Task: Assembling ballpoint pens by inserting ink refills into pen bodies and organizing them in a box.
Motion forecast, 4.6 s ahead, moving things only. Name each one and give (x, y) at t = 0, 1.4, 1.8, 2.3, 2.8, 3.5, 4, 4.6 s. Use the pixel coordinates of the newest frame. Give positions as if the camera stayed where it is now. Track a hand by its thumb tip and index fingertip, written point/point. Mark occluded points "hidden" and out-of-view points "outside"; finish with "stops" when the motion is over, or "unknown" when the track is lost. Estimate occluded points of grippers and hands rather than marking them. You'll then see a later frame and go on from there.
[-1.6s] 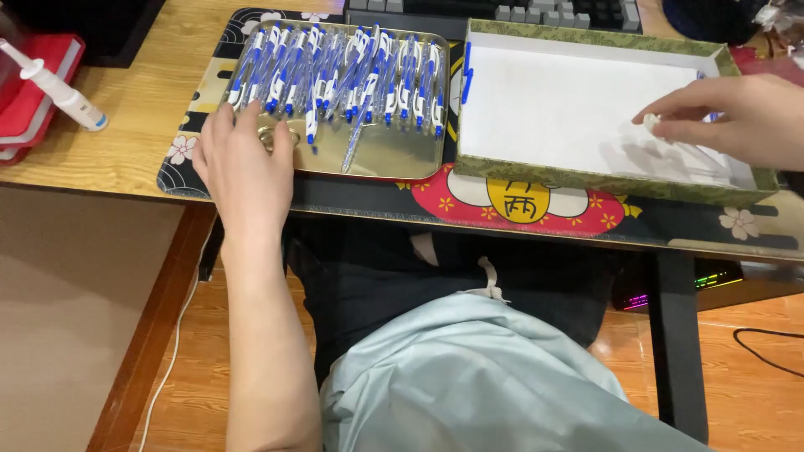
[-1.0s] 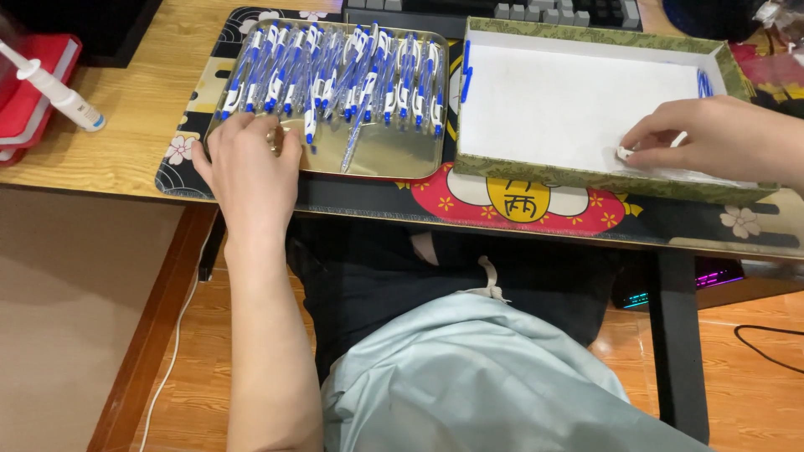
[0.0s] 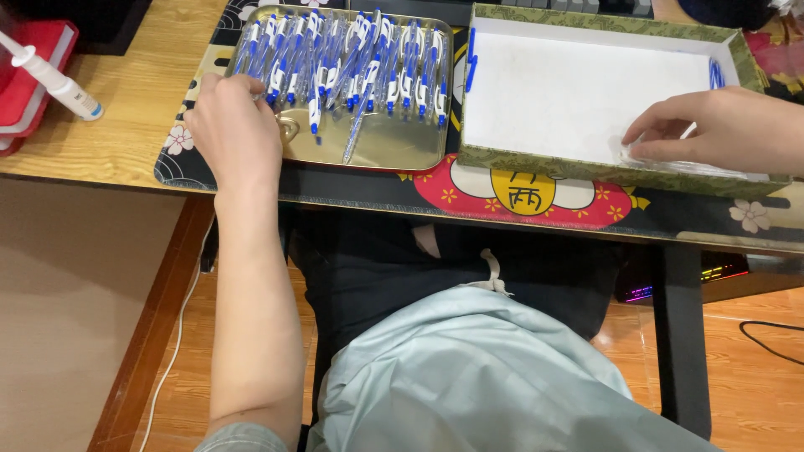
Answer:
blue and white ballpoint pen: (247, 53) (562, 74) (514, 70) (245, 39) (231, 78) stops
thin blue ink refill: hidden hidden hidden hidden hidden (686, 94) (679, 142) (681, 135)
left hand: (251, 103)/(258, 86) (481, 148)/(497, 123) (476, 107)/(480, 93) (271, 62)/(257, 58) (292, 55)/(302, 56) (440, 122)/(449, 108) (551, 179)/(528, 160) (530, 88)/(514, 72)
right hand: (637, 153)/(630, 150) (581, 35)/(560, 57) (546, 113)/(527, 58) (666, 100)/(677, 114) (711, 94)/(704, 101) (674, 85)/(690, 104) (670, 138)/(676, 158) (677, 129)/(671, 144)

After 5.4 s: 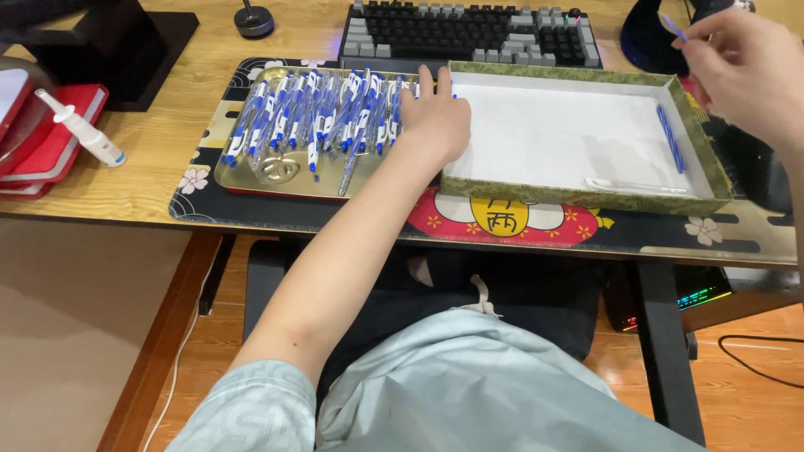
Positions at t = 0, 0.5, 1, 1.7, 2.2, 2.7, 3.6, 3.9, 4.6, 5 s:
thin blue ink refill: (678, 34) (637, 118) (657, 109) (645, 118) (641, 115) (630, 120) (638, 147) (592, 185) (574, 170) (580, 172)
clear pen barrel with white clip: hidden hidden hidden hidden hidden (328, 78) (486, 180) (512, 191) (526, 198) (521, 193)
blue pen plunger: hidden hidden hidden hidden hidden (354, 39) (504, 113) (474, 124) (520, 163) (518, 146)
left hand: (442, 127)/(450, 134) (447, 130)/(456, 108) (452, 144)/(458, 118) (396, 108)/(371, 89) (332, 124)/(327, 128) (307, 103)/(308, 95) (501, 161)/(516, 153) (508, 168)/(513, 153) (537, 199)/(531, 181) (535, 195)/(528, 172)
right hand: (696, 44)/(684, 52) (650, 117)/(662, 133) (630, 128)/(654, 161) (636, 131)/(660, 150) (644, 134)/(665, 161) (642, 140)/(662, 142) (592, 153)/(594, 157) (554, 179)/(541, 174) (558, 175)/(540, 179) (555, 176)/(540, 181)

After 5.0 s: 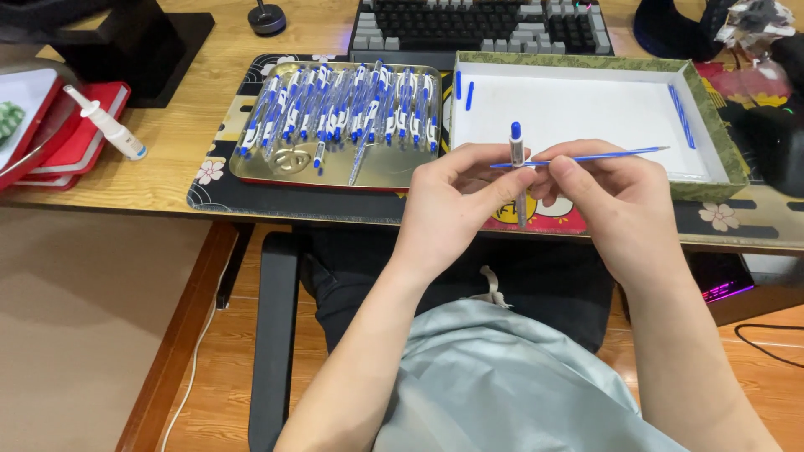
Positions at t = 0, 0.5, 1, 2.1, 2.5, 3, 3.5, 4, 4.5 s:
thin blue ink refill: (579, 157) (569, 153) (623, 141) (456, 78) (462, 79) (478, 73) (483, 66) (520, 90) (543, 21)
blue pen plunger: (470, 95) (470, 95) (470, 95) (461, 92) (458, 91) (458, 86) stops
clear pen barrel with white clip: (519, 178) (514, 201) (520, 208) (497, 231) (498, 230) (500, 230) (497, 231) (435, 119) (483, 77)
blue pen plunger: (515, 131) (521, 156) (545, 159) (455, 86) stops
thin blue ink refill: hidden hidden hidden hidden hidden hidden hidden (445, 121) (491, 97)
left hand: (532, 180)/(526, 157) (534, 193)/(531, 188) (543, 219)/(521, 214) (517, 226)/(522, 224) (519, 225)/(517, 226) (520, 224)/(518, 228) (507, 214)/(527, 204) (400, 120)/(410, 112) (493, 167)/(513, 167)
right hand: (554, 161)/(540, 168) (534, 167)/(522, 164) (557, 153)/(546, 150) (471, 92)/(464, 84) (478, 94)/(475, 84) (492, 88)/(482, 92) (492, 85)/(481, 77) (499, 127)/(472, 114) (495, 57)/(495, 58)

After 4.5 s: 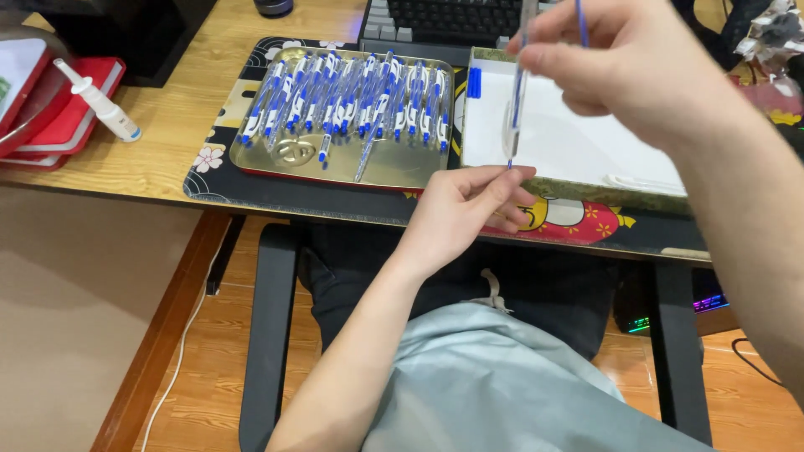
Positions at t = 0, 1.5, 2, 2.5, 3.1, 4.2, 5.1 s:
thin blue ink refill: (582, 23) (664, 138) (668, 126) (667, 114) (584, 37) (481, 127) (527, 83)
clear pen barrel with white clip: (519, 80) (691, 166) (681, 162) (672, 182) stops
thin blue ink refill: (518, 100) (516, 92) (513, 94) (522, 104) (560, 131) (556, 132) (514, 83)
left hand: (515, 174)/(534, 174) (509, 171)/(528, 165) (507, 171)/(526, 167) (510, 175)/(527, 171) (518, 195)/(538, 191) (518, 199)/(527, 187) (496, 169)/(518, 170)
right hand: (526, 58)/(526, 59) (655, 151)/(654, 148) (651, 151)/(657, 154) (634, 125)/(654, 151) (555, 71)/(546, 78) (465, 162)/(466, 137) (504, 96)/(502, 124)

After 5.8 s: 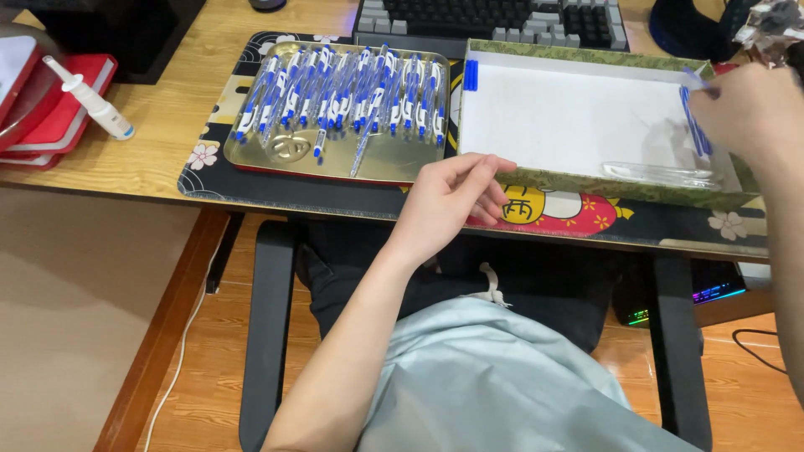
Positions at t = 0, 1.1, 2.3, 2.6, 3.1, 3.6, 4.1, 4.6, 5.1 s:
thin blue ink refill: (699, 82) (669, 94) (691, 37) (672, 40) (685, 33) (609, 107) (599, 121) (591, 123) (558, 159)
clear pen barrel with white clip: hidden hidden hidden hidden (342, 61) (517, 153) (547, 234) (514, 217) (499, 169)
blue pen plunger: hidden hidden hidden hidden hidden (609, 119) (559, 126) (521, 131) (448, 106)
left hand: (494, 163)/(516, 171) (495, 168)/(516, 177) (337, 97)/(330, 99) (341, 111)/(326, 103) (337, 95)/(321, 48) (536, 165)/(521, 150) (541, 180)/(575, 181) (523, 179)/(531, 153) (480, 138)/(483, 125)
right hand: (707, 92)/(720, 128) (666, 110)/(677, 122) (676, 53)/(646, 76) (655, 54)/(632, 84) (662, 61)/(616, 87) (592, 87)/(546, 109) (573, 114)/(548, 121) (573, 113)/(555, 87) (531, 144)/(502, 137)

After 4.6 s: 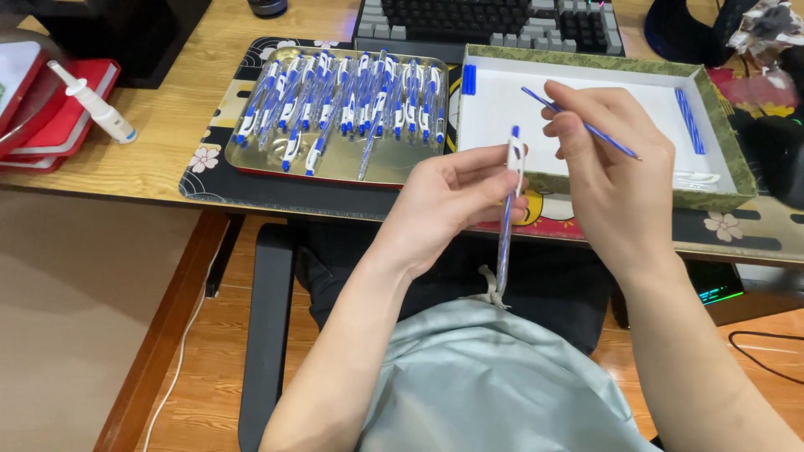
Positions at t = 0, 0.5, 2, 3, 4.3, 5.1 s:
thin blue ink refill: (582, 123) (550, 158) (597, 101) (490, 74) (473, 58) (524, 106)
clear pen barrel with white clip: (509, 216) (494, 169) (494, 180) (514, 209) (498, 205) (471, 138)
blue pen plunger: (515, 132) (443, 108) (521, 120) hidden (474, 72) (479, 77)
left hand: (517, 178)/(525, 153) (474, 139)/(477, 126) (516, 170)/(512, 142) (535, 188)/(534, 168) (518, 183)/(524, 172) (428, 129)/(429, 112)
right hand: (564, 114)/(547, 89) (523, 144)/(496, 137) (560, 117)/(526, 107) (498, 87)/(491, 94) (488, 77)/(500, 92) (494, 119)/(496, 155)

